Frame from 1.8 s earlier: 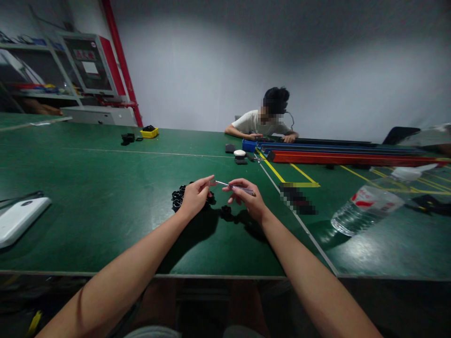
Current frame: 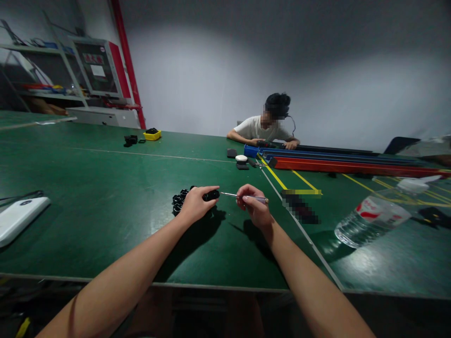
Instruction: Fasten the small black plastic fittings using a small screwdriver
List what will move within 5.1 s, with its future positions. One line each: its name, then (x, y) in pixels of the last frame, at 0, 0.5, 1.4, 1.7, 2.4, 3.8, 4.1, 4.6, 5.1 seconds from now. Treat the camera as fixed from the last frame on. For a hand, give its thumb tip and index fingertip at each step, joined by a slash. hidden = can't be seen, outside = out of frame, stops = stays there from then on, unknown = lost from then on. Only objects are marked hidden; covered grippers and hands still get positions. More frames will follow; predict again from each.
small silver screwdriver: (246, 197) (239, 201) (237, 201) (237, 202) (237, 201) (250, 194) stops
small black plastic fitting: (211, 195) (213, 198) (213, 199) (214, 199) (213, 199) (214, 211) stops
left hand: (217, 200)/(219, 188) (216, 202)/(221, 190) (216, 203)/(221, 192) (216, 203)/(222, 192) (216, 203)/(221, 193) (216, 217)/(220, 209) (219, 216)/(219, 210) (216, 213)/(218, 209) (215, 211)/(223, 203)
right hand: (242, 198)/(239, 197) (232, 202)/(230, 201) (230, 203)/(227, 202) (229, 205)/(226, 204) (230, 204)/(227, 203) (250, 190)/(248, 193) stops

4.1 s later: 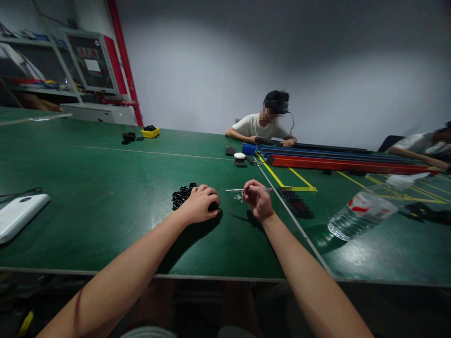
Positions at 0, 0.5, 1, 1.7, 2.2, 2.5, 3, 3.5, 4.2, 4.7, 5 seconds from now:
small black plastic fitting: hidden hidden hidden hidden (174, 195) (173, 195) (170, 191) (197, 186) (227, 210) (226, 214) (227, 215)
left hand: (218, 211)/(218, 206) (215, 209)/(217, 205) (214, 207)/(221, 199) (174, 186)/(180, 181) (168, 197)/(177, 188) (172, 200)/(179, 189) (172, 194)/(175, 187) (202, 192)/(203, 182) (230, 217)/(232, 207) (230, 223)/(231, 212) (230, 224)/(231, 213)
right hand: (249, 186)/(247, 189) (249, 187)/(247, 189) (249, 187)/(247, 189) (248, 187)/(246, 189) (249, 187)/(246, 189) (248, 187)/(245, 189) (249, 187)/(246, 189) (251, 184)/(248, 186) (243, 181)/(241, 183) (238, 196)/(239, 192) (238, 198)/(238, 194)

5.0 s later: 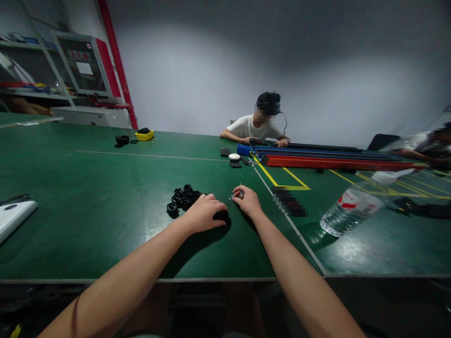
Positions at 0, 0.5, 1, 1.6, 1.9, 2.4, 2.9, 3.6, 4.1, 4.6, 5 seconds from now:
small silver screwdriver: (241, 191) (241, 192) (241, 192) (243, 192) (240, 190) (236, 194) (234, 193) (232, 189) stops
left hand: (225, 225)/(226, 213) (226, 225)/(227, 214) (226, 224)/(228, 213) (230, 226)/(229, 212) (224, 206)/(225, 198) (225, 204)/(225, 204) (222, 199)/(223, 201) (211, 186)/(211, 187) (211, 186)/(212, 185) (213, 187)/(212, 185) (209, 185)/(210, 182)
right hand: (233, 199)/(233, 194) (235, 198)/(233, 194) (235, 197)/(233, 193) (233, 196)/(235, 193) (225, 195)/(230, 191) (223, 203)/(231, 198) (222, 200)/(230, 197) (235, 183)/(230, 187) (230, 190)/(227, 189) (228, 192)/(226, 190) (229, 191)/(224, 189)

